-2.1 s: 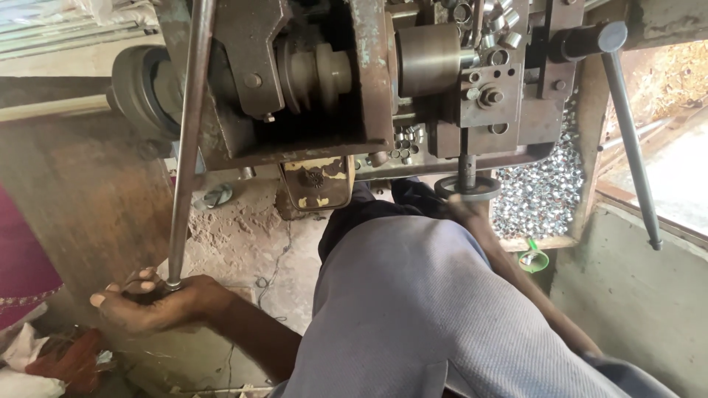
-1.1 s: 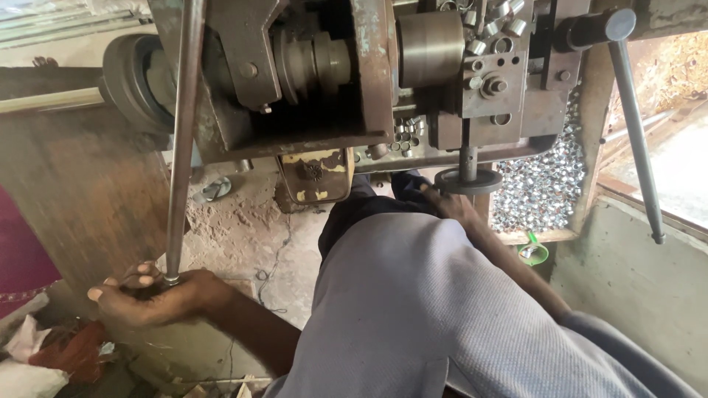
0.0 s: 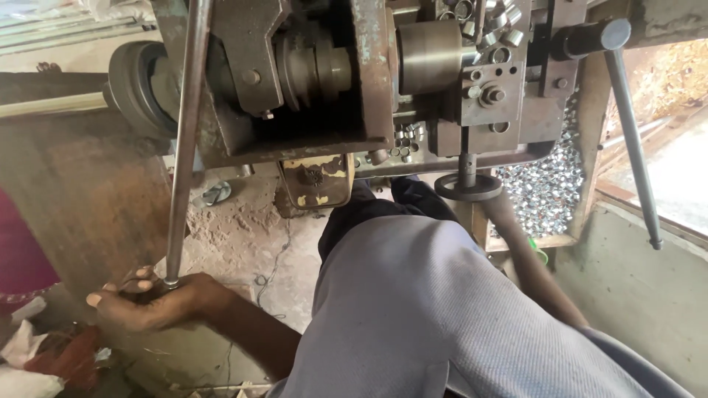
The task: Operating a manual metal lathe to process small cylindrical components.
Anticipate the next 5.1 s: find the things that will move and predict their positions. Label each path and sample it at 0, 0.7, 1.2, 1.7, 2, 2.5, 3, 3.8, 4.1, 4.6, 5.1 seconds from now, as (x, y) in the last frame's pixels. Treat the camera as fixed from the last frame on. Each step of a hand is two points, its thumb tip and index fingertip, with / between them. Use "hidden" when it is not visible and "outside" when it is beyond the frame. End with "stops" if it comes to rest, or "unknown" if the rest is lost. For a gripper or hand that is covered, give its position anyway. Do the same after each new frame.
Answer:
long steel lever: (186, 139) (190, 141) (186, 141) (201, 142) (188, 138) (190, 140) (189, 142) (192, 140) (200, 139) (186, 141) (191, 143)
left hand: (134, 283)/(97, 297) (143, 275)/(108, 303) (142, 278)/(110, 301) (163, 275)/(139, 295) (148, 266)/(104, 301) (142, 273)/(107, 295) (144, 276)/(113, 302) (145, 293)/(113, 288) (169, 273)/(134, 289) (154, 266)/(106, 301) (151, 273)/(116, 301)
right hand: (470, 189)/(468, 180) (525, 175)/(487, 185) (440, 190)/(442, 195) (451, 191)/(442, 185) (433, 206)/(438, 200) (470, 190)/(460, 206) (523, 174)/(487, 187) (474, 211)/(461, 212) (461, 185)/(450, 182) (463, 189)/(467, 180) (529, 179)/(488, 182)

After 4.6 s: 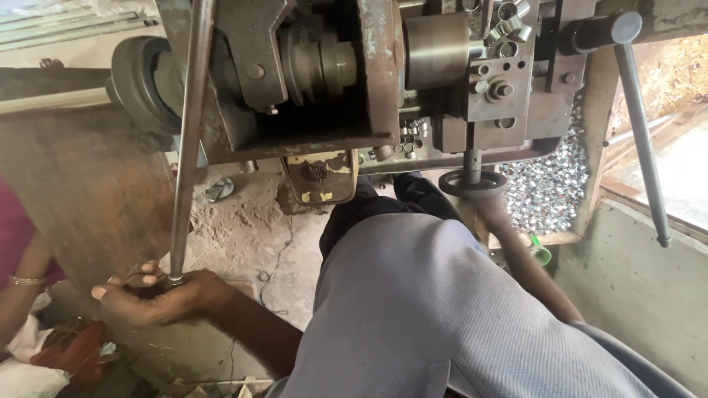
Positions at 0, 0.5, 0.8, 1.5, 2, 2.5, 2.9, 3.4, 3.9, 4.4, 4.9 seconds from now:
left hand: (157, 261)/(109, 295) (154, 268)/(118, 296) (156, 265)/(119, 294) (156, 271)/(118, 294) (155, 264)/(122, 294) (151, 267)/(118, 293) (157, 265)/(121, 297) (149, 276)/(118, 294) (152, 265)/(124, 295) (150, 265)/(108, 291) (139, 280)/(105, 293)
right hand: (467, 187)/(470, 178) (533, 177)/(492, 180) (538, 177)/(495, 191) (493, 199)/(485, 204) (453, 190)/(453, 191) (444, 197)/(448, 186) (531, 174)/(493, 179) (516, 178)/(489, 191) (492, 202)/(479, 209) (437, 192)/(447, 196) (449, 198)/(455, 180)

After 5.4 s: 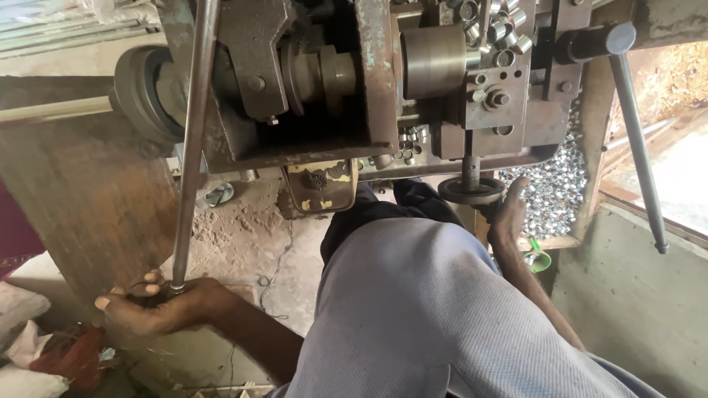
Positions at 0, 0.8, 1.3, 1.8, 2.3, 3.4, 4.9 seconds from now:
left hand: (138, 278)/(110, 304) (152, 269)/(118, 303) (152, 275)/(122, 303) (151, 271)/(105, 305) (146, 278)/(113, 309) (152, 280)/(120, 302) (149, 274)/(110, 312)
right hand: (527, 181)/(487, 195) (491, 199)/(480, 200) (448, 191)/(446, 186) (442, 204)/(444, 191) (526, 179)/(485, 193) (443, 201)/(440, 191) (526, 181)/(487, 200)

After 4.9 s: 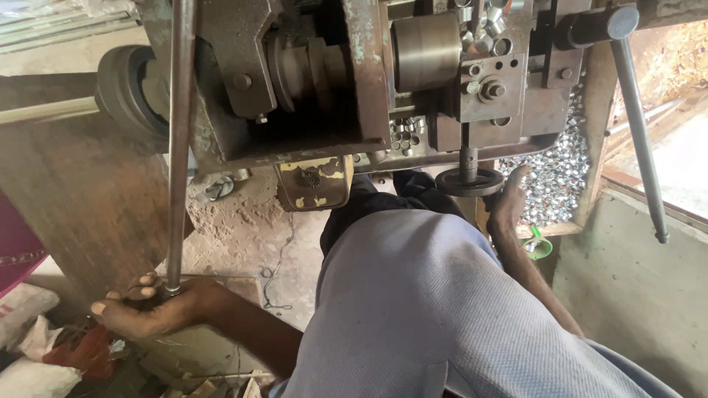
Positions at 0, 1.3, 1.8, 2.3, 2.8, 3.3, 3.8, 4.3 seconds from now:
left hand: (143, 272)/(105, 311) (140, 282)/(103, 308) (139, 280)/(101, 306) (140, 276)/(108, 312) (140, 279)/(105, 301) (161, 271)/(127, 299) (146, 277)/(101, 307) (138, 279)/(106, 304)
right hand: (529, 171)/(488, 190) (477, 198)/(464, 194) (504, 172)/(478, 186) (534, 171)/(493, 190) (460, 180)/(457, 185) (454, 183)/(448, 176) (468, 185)/(465, 179) (525, 173)/(488, 179)

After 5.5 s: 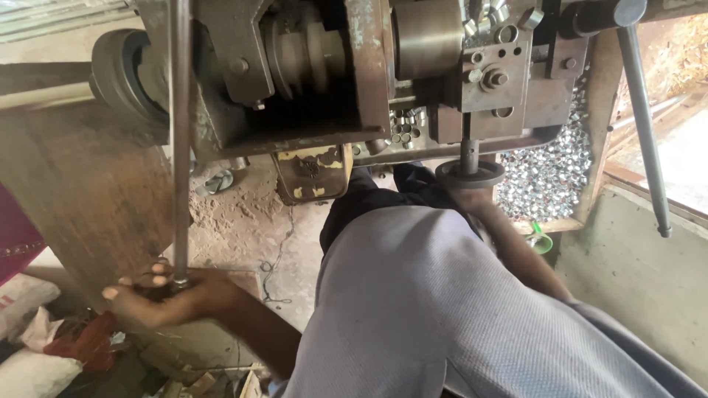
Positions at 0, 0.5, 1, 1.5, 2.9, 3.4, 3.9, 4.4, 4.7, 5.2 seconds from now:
long steel lever: (180, 134) (180, 136) (178, 137) (182, 137) (180, 133) (182, 136) (180, 139) (169, 133) (182, 148) (214, 156)
dark metal handwheel: (469, 172) (473, 177) (471, 177) (475, 176) (474, 175) (475, 177) (474, 176) (468, 166) (463, 168) (451, 149)
left hand: (155, 267)/(119, 296) (142, 273)/(107, 298) (147, 267)/(108, 299) (148, 268)/(112, 298) (142, 273)/(107, 293) (147, 273)/(110, 299) (145, 273)/(108, 305) (114, 307)/(99, 283) (131, 284)/(147, 279) (255, 260)/(244, 247)
right hand: (440, 179)/(447, 179) (485, 192)/(470, 188) (521, 168)/(487, 179) (538, 165)/(495, 186) (487, 193)/(474, 184) (528, 170)/(493, 172) (530, 164)/(492, 185) (492, 188)/(478, 187) (458, 183)/(449, 174) (443, 168)/(442, 165)

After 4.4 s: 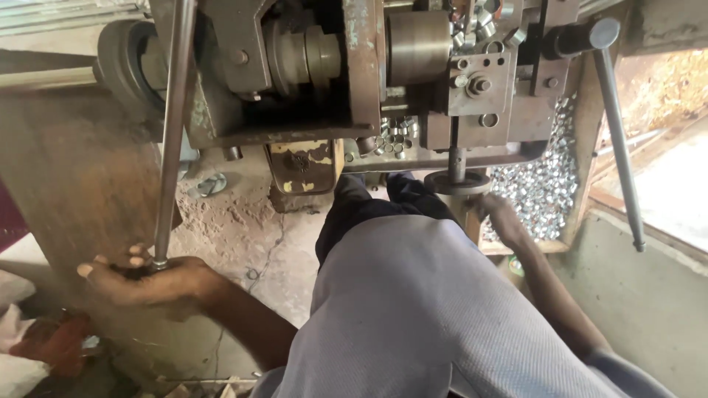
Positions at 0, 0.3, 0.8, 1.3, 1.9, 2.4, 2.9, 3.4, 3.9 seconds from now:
long steel lever: (173, 122) (184, 133) (214, 138) (238, 139) (239, 138) (237, 135) (238, 122) (241, 109) (247, 111)
dark metal handwheel: (457, 181) (453, 184) (442, 168) (441, 172) (447, 182) stops
left hand: (97, 284)/(85, 260) (118, 259)/(134, 256) (243, 244)/(233, 231) (268, 210)/(220, 174) (275, 225)/(238, 174) (276, 220)/(242, 185) (276, 208)/(236, 181) (283, 207)/(241, 177) (294, 207)/(250, 178)
right hand: (478, 202)/(465, 202) (446, 197)/(438, 189) (433, 183)/(433, 181) (456, 202)/(449, 195) (551, 336)/(445, 270) (449, 338)/(361, 310) (474, 137)/(531, 95) (496, 89)/(537, 28) (484, 72)/outside

